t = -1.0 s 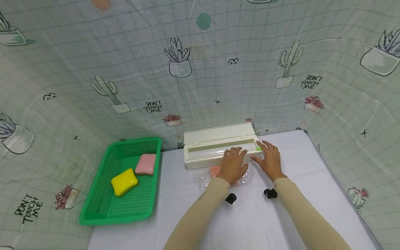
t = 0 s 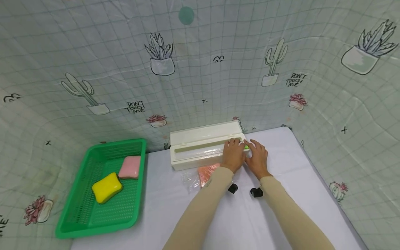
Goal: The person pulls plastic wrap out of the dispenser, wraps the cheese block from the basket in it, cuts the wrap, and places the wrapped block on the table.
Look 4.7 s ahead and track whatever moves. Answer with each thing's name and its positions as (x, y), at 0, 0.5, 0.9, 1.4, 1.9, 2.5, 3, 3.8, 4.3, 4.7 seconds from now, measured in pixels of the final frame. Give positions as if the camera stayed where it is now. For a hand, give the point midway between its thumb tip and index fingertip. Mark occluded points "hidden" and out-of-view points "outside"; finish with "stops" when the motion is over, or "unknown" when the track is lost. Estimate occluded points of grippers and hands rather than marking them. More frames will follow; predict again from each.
small green cutter slider: (246, 147) (246, 147) (243, 147) (239, 148) (238, 149) (235, 149) (232, 149) (213, 153) (211, 154) (196, 156)
left hand: (245, 147) (245, 145) (241, 146) (238, 146) (236, 147) (233, 148) (230, 148) (213, 152) (211, 153) (196, 155)

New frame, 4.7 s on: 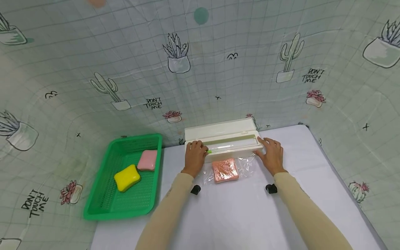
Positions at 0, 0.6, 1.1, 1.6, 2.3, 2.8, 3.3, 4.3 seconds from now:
small green cutter slider: (209, 151) (196, 155) (189, 155) stops
clear plastic wrap sheet: (227, 170) (227, 170) (227, 170) (227, 170) (227, 170) (214, 176) stops
left hand: (209, 151) (196, 153) (188, 154) (188, 156) (198, 162) (195, 165) (202, 158) (204, 160)
right hand: (257, 144) (257, 144) (257, 145) (257, 145) (257, 153) (255, 159) (253, 160) (255, 164)

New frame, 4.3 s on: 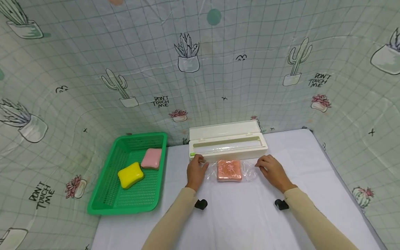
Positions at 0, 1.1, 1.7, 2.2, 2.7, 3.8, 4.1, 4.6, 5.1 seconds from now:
pink cheese block: (229, 170) (229, 170) (231, 172) (227, 175) (225, 174) (225, 178) (224, 178) (225, 179) (228, 185)
clear plastic wrap sheet: (231, 170) (230, 171) (231, 172) (229, 179) (227, 176) (224, 176) (224, 176) (225, 177) (226, 182)
left hand: (208, 160) (205, 169) (231, 173) (226, 175) (230, 189) (227, 183) (227, 186) (228, 189) (221, 178)
right hand: (259, 166) (261, 167) (237, 170) (241, 177) (241, 184) (232, 176) (231, 181) (232, 186) (231, 177)

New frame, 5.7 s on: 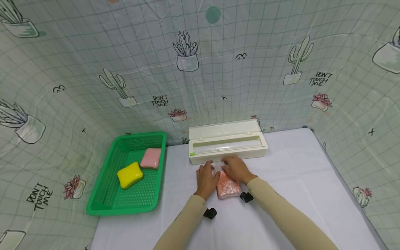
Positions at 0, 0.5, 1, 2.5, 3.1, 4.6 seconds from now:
left hand: (218, 166) (221, 170) (224, 180) (230, 188) (235, 190) (225, 186)
right hand: (224, 162) (228, 167) (234, 179) (231, 182) (237, 175) (233, 184)

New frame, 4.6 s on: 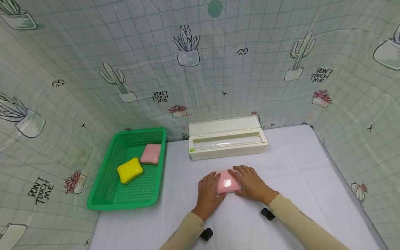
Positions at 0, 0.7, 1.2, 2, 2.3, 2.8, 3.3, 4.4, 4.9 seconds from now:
pink cheese block: (228, 182) (253, 174) (276, 166) (292, 161) (288, 163) (284, 163) (307, 169) stops
clear plastic wrap sheet: (228, 182) (253, 174) (276, 166) (292, 161) (288, 163) (284, 163) (307, 169) stops
left hand: (225, 182) (247, 175) (266, 170) (280, 173) (276, 176) (241, 168) (204, 154) (205, 148) (204, 146)
right hand: (233, 180) (256, 173) (276, 169) (294, 167) (294, 167) (284, 161) (262, 151) (250, 144) (253, 139)

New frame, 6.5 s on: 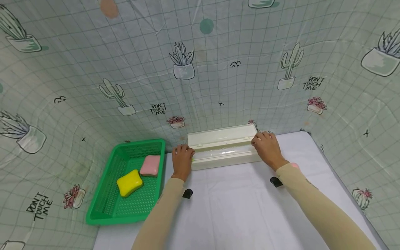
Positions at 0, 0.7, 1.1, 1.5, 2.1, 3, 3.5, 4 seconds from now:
clear plastic wrap roll film: (223, 148) (223, 146) (222, 144) (222, 140) (222, 137) (221, 131) (220, 128) (221, 124)
left hand: (196, 151) (194, 147) (190, 142) (188, 137) (185, 132) (181, 122) (178, 116) (175, 109)
right hand: (254, 143) (255, 137) (255, 132) (257, 127) (259, 120) (260, 109) (262, 102) (265, 94)

